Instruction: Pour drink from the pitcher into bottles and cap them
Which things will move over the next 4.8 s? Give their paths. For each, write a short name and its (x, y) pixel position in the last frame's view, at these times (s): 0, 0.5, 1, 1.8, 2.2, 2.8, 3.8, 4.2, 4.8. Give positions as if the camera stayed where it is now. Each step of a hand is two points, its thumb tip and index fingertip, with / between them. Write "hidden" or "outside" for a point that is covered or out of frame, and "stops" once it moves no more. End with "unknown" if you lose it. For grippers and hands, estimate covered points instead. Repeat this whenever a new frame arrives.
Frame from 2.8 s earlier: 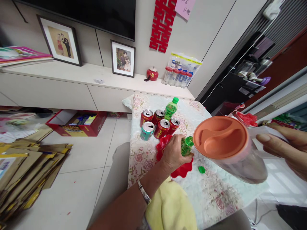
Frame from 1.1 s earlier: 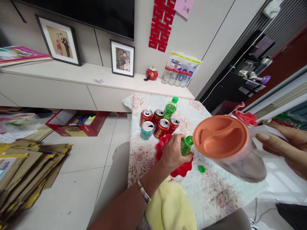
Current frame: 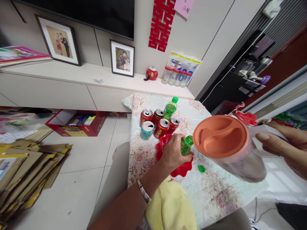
right hand: (256, 140)/(257, 129) (255, 140)/(256, 129) (257, 140)/(256, 130) (257, 139)/(257, 129) (256, 138)/(255, 130) (255, 140)/(255, 129) (254, 139)/(254, 130) (256, 138)/(254, 131) (254, 132)/(251, 130)

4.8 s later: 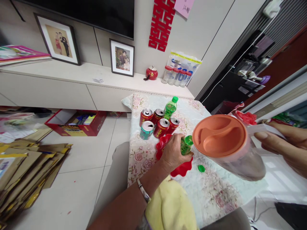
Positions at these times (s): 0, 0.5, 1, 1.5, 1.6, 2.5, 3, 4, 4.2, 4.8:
right hand: (254, 132)/(251, 130) (253, 138)/(251, 132) (253, 139)/(252, 132) (255, 138)/(255, 130) (255, 140)/(253, 131) (255, 141)/(253, 131) (254, 139)/(254, 129) (255, 139)/(254, 130) (255, 137)/(254, 134) (252, 138)/(253, 131)

